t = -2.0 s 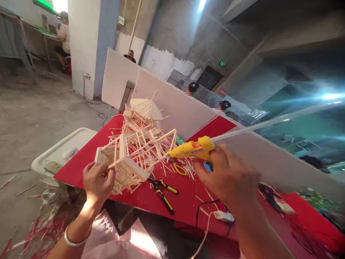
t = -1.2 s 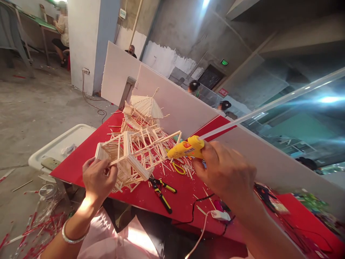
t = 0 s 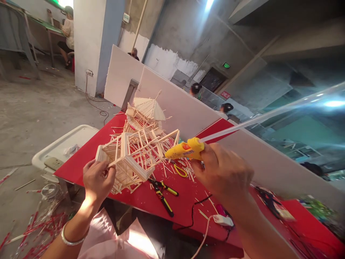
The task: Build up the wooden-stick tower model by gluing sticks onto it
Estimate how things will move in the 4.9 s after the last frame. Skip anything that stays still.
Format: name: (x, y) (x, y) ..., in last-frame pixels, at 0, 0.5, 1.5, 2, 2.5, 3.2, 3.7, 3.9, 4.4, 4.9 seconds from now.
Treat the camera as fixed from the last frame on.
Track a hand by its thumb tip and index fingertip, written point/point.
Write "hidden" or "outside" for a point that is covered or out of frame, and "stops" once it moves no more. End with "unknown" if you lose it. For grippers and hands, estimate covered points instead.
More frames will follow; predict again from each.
wooden-stick tower model: (132, 157) (127, 156) (116, 148) (112, 144) (114, 143) (113, 142) (115, 142) stops
yellow hot glue gun: (187, 150) (206, 145) (166, 151) (155, 152) (154, 152) (155, 153) (154, 152) stops
left hand: (111, 165)/(112, 172) (104, 164)/(102, 175) (98, 163)/(97, 166) (95, 158)/(97, 158) (97, 158)/(97, 157) (96, 160)/(99, 160) (98, 159)/(99, 160) stops
right hand: (199, 153)/(198, 149) (203, 151)/(210, 151) (168, 158)/(175, 153) (166, 159)/(170, 149) (164, 160)/(169, 147) (168, 161)/(168, 150) (166, 160)/(167, 148) (168, 159)/(169, 150) (168, 155)/(169, 146) (167, 156)/(168, 147)

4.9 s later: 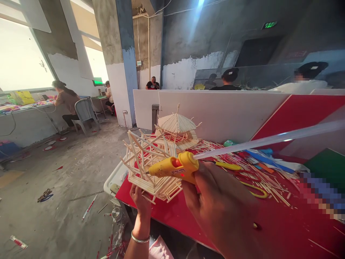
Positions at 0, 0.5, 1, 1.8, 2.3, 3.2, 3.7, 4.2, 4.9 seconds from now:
wooden-stick tower model: (152, 163) (156, 167) (161, 166) (167, 167) (166, 167) (170, 172) (176, 173) (175, 174) (173, 175)
yellow hot glue gun: (176, 167) (183, 157) (189, 151) (202, 141) (206, 138) (213, 143) (280, 158) (261, 161) (241, 157)
left hand: (141, 182)/(141, 183) (142, 182)/(142, 189) (145, 181)/(147, 185) (153, 182)/(155, 188) (157, 184)/(158, 189) (161, 187)/(163, 191) (160, 188)/(162, 196) unknown
right hand: (189, 171)/(189, 162) (195, 162)/(195, 159) (196, 158)/(201, 156) (195, 149)/(209, 148) (201, 147)/(215, 147) (205, 152)/(220, 153) (242, 164)/(273, 180) (236, 172)/(262, 176) (235, 161)/(241, 144)

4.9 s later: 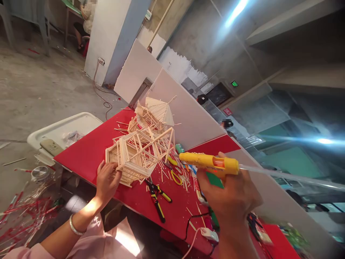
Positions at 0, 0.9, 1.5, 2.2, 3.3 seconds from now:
yellow hot glue gun: (210, 163) (215, 147) (200, 143) (197, 143) (194, 141)
left hand: (119, 171)/(119, 169) (109, 160)/(112, 156) (109, 160)/(111, 157) (110, 160)/(112, 157) (119, 172)/(120, 164)
right hand: (202, 164)/(219, 155) (206, 153)/(218, 150) (195, 149)/(205, 146) (194, 148)/(201, 148) (194, 148)/(198, 148)

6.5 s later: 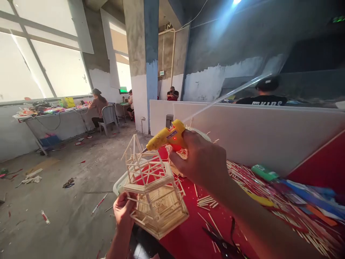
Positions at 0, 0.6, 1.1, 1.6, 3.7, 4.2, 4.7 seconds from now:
wooden-stick tower model: (153, 190) (159, 202) (163, 204) (163, 205) hidden (157, 182) (158, 182)
yellow hot glue gun: (167, 137) (153, 137) (154, 139) (155, 140) (239, 149) (237, 158) (238, 158)
left hand: (133, 195)/(131, 194) (137, 203)/(136, 203) (140, 204)/(139, 205) (141, 204)/(140, 205) unknown
right hand: (174, 147)/(178, 136) (166, 146)/(163, 134) (167, 146)/(164, 134) (168, 147)/(166, 138) (255, 157)/(259, 147) (262, 164)/(261, 158) (266, 163)/(256, 154)

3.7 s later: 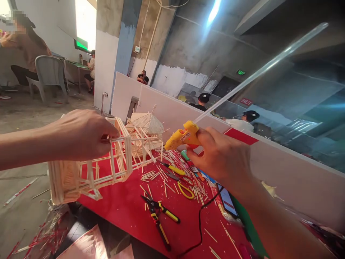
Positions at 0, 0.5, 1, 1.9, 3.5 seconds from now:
wooden-stick tower model: hidden (109, 162) (110, 162) (111, 162) (112, 188)
yellow hot glue gun: (183, 137) (180, 143) (181, 144) (179, 145) (200, 120)
right hand: (191, 144)/(194, 137) (192, 148)/(193, 144) (195, 148)/(191, 141) (194, 148)/(191, 145) (205, 130)/(210, 121)

